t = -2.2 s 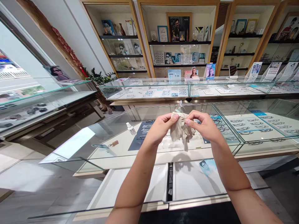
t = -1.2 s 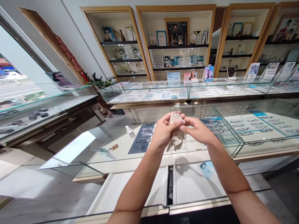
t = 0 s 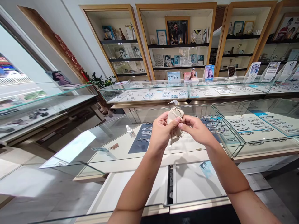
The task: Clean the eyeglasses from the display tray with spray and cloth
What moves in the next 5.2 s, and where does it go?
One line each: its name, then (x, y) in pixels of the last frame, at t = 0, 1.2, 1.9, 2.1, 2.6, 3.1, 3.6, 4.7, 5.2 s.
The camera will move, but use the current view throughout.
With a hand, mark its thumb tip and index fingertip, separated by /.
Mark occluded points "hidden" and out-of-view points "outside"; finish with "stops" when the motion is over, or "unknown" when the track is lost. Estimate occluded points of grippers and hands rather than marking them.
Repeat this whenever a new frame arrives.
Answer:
beige cleaning cloth: (174, 123) (178, 138) (155, 136) (156, 126) (164, 130) (159, 130) (158, 139) (158, 137) (155, 131)
thin gold wire-frame eyeglasses: (178, 121) (182, 126) (184, 124) (183, 125) (185, 125) (183, 118) (179, 113) stops
left hand: (183, 117)/(178, 113) (171, 111)/(175, 121) (154, 109)/(151, 120) (176, 125)/(166, 109) (184, 129)/(177, 113) (180, 124)/(168, 111) (175, 117)/(161, 108) stops
right hand: (175, 123)/(182, 128) (180, 126)/(184, 130) (187, 119)/(190, 123) (185, 121)/(189, 126) (185, 124)/(190, 131) (195, 120)/(193, 115) (190, 118)/(194, 107) (192, 117)/(197, 105) (192, 116)/(194, 105)

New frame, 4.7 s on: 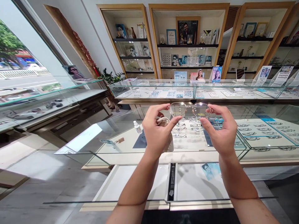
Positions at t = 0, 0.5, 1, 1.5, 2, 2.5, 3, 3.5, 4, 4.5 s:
beige cleaning cloth: (165, 134) (164, 128) (164, 127) (164, 132) (166, 135) (164, 135) (165, 133) (165, 129) (166, 139) (167, 132)
left hand: (182, 114)/(171, 106) (183, 115)/(170, 106) (183, 117)/(169, 106) (181, 115)/(169, 104) (181, 115)/(170, 105) (180, 116)/(173, 108) (182, 116)/(170, 107) (184, 116)/(171, 106) (180, 115)/(172, 103) (181, 113)/(165, 103)
right hand: (200, 118)/(206, 106) (200, 116)/(202, 106) (198, 117)/(199, 108) (199, 117)/(202, 107) (199, 117)/(203, 108) (199, 117)/(204, 109) (200, 117)/(202, 106) (199, 116)/(200, 106) (198, 118)/(204, 106) (197, 118)/(201, 106)

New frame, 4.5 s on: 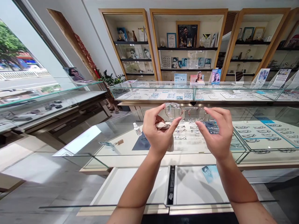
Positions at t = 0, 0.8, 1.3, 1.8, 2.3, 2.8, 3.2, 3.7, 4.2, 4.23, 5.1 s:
beige cleaning cloth: (166, 134) (164, 133) (167, 135) (172, 140) (172, 141) (173, 145) (177, 152) (159, 146) (156, 152) (156, 152) (161, 147)
thin gold wire-frame eyeglasses: (186, 113) (183, 115) (185, 116) (188, 117) (188, 117) (190, 119) (192, 124) (192, 118) (205, 133) (205, 133) hidden
left hand: (181, 116)/(165, 105) (179, 119)/(161, 106) (180, 118)/(163, 107) (184, 118)/(167, 109) (183, 118)/(167, 110) (179, 115)/(170, 108) (191, 121)/(191, 126) (183, 121)/(179, 122) (180, 123)/(176, 124) stops
right hand: (197, 120)/(201, 108) (206, 117)/(201, 110) (209, 115)/(202, 112) (210, 112)/(204, 113) (207, 112)/(203, 114) (210, 115)/(203, 116) (192, 128)/(190, 117) (195, 119)/(196, 121) (203, 137)/(201, 139) (203, 137)/(201, 139) (197, 134)/(197, 133)

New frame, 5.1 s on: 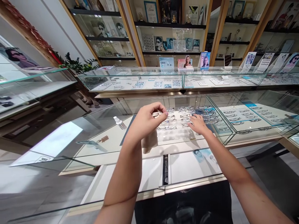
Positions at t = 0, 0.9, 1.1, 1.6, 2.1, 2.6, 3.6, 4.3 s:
beige cleaning cloth: hidden (166, 148) (165, 147) (165, 145) (165, 146) (164, 142) (170, 141) (153, 133)
dark-framed eyeglasses: hidden (174, 120) (169, 126) (179, 127) (181, 126) (184, 127) (182, 124) (189, 117)
left hand: (167, 113)/(165, 115) (174, 123)/(172, 128) (173, 124)/(170, 129) (179, 127)/(176, 130) (176, 126)/(174, 128) (163, 116)/(164, 124) (179, 129)/(178, 128) (157, 119)/(153, 113)
right hand: (187, 122)/(188, 121) (175, 131)/(171, 119) (173, 136)/(168, 126) (179, 124)/(179, 128) (181, 123)/(181, 126) (183, 123)/(186, 127) (187, 120)/(188, 123) (193, 114)/(194, 115)

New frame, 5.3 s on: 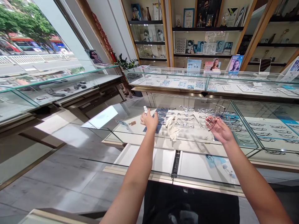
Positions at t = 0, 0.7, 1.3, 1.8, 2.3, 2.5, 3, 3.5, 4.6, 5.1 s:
beige cleaning cloth: (171, 127) (171, 127) (171, 127) (171, 127) (171, 127) (171, 127) (171, 127) (171, 127) (177, 124) (196, 134)
dark-framed eyeglasses: (211, 120) (213, 120) (203, 128) (198, 131) (203, 129) (203, 128) (205, 126) (205, 127) (205, 127) (203, 130)
small white spray bottle: (147, 113) (177, 110) (188, 125) (188, 126) (192, 130) (175, 116) (143, 114) stops
left hand: (155, 113)/(150, 109) (177, 114)/(171, 105) (183, 115)/(188, 127) (191, 123)/(190, 126) (196, 129)/(192, 129) (176, 114)/(176, 116) (146, 114)/(144, 112) (146, 112)/(135, 110) (177, 113)/(177, 113) (190, 122)/(189, 125)
right hand: (216, 119)/(216, 121) (211, 120)/(212, 123) (200, 127)/(201, 130) (196, 132)/(197, 134) (202, 127)/(202, 129) (203, 126)/(203, 128) (204, 126)/(205, 128) (204, 125)/(205, 127) (204, 125)/(205, 128) (203, 127)/(201, 128)

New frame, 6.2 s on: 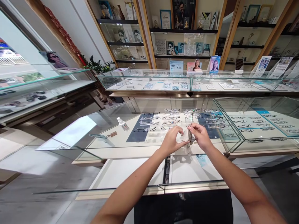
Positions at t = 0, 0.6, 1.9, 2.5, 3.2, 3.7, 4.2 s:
beige cleaning cloth: (185, 142) (187, 142) (183, 138) (177, 119) (177, 126) (186, 128) (175, 136)
dark-framed eyeglasses: (191, 129) (192, 127) (188, 119) (187, 104) (188, 106) (191, 107) (193, 110)
left hand: (188, 141)/(182, 135) (181, 130)/(180, 136) (187, 127)/(185, 133) (191, 117)/(187, 114) (192, 118)/(191, 113) (193, 121)/(192, 125) (189, 116)/(190, 122)
right hand: (189, 127)/(190, 130) (189, 128)/(190, 131) (187, 120)/(185, 122) (188, 104)/(185, 109) (187, 107)/(189, 111) (191, 107)/(194, 113) (191, 113)/(192, 117)

